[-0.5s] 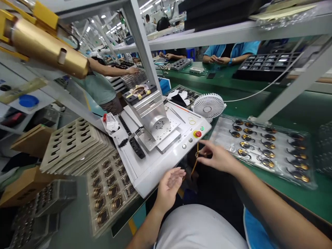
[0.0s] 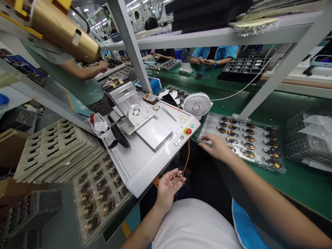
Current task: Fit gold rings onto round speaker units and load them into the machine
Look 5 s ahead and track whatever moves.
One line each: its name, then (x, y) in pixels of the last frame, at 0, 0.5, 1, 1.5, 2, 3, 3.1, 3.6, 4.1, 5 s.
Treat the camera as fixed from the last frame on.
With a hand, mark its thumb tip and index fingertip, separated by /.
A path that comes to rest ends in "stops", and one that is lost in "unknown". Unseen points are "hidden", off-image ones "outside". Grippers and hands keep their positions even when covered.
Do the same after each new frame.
gold ring: (178, 178) (177, 184) (185, 194) (176, 191) (172, 201) (184, 195) (184, 196) (170, 188) (171, 191) (169, 189)
round black speaker unit: (222, 130) (220, 128) (181, 174) (173, 176) (163, 177) (179, 171) (179, 171) (171, 187) (170, 190) (167, 188)
left hand: (180, 183)/(177, 170) (180, 190)/(177, 178) (190, 209)/(184, 174) (174, 198)/(176, 174) (177, 214)/(165, 177) (191, 209)/(183, 179) (192, 212)/(183, 179) (173, 200)/(167, 180) (175, 204)/(166, 182) (174, 201)/(164, 183)
right hand: (201, 145)/(200, 140) (213, 125)/(215, 126) (184, 172)/(178, 169) (175, 154)/(181, 155) (172, 139)/(180, 140) (177, 177)/(178, 172) (177, 174)/(178, 171) (169, 191)/(180, 187) (171, 194)/(177, 183) (163, 192)/(175, 190)

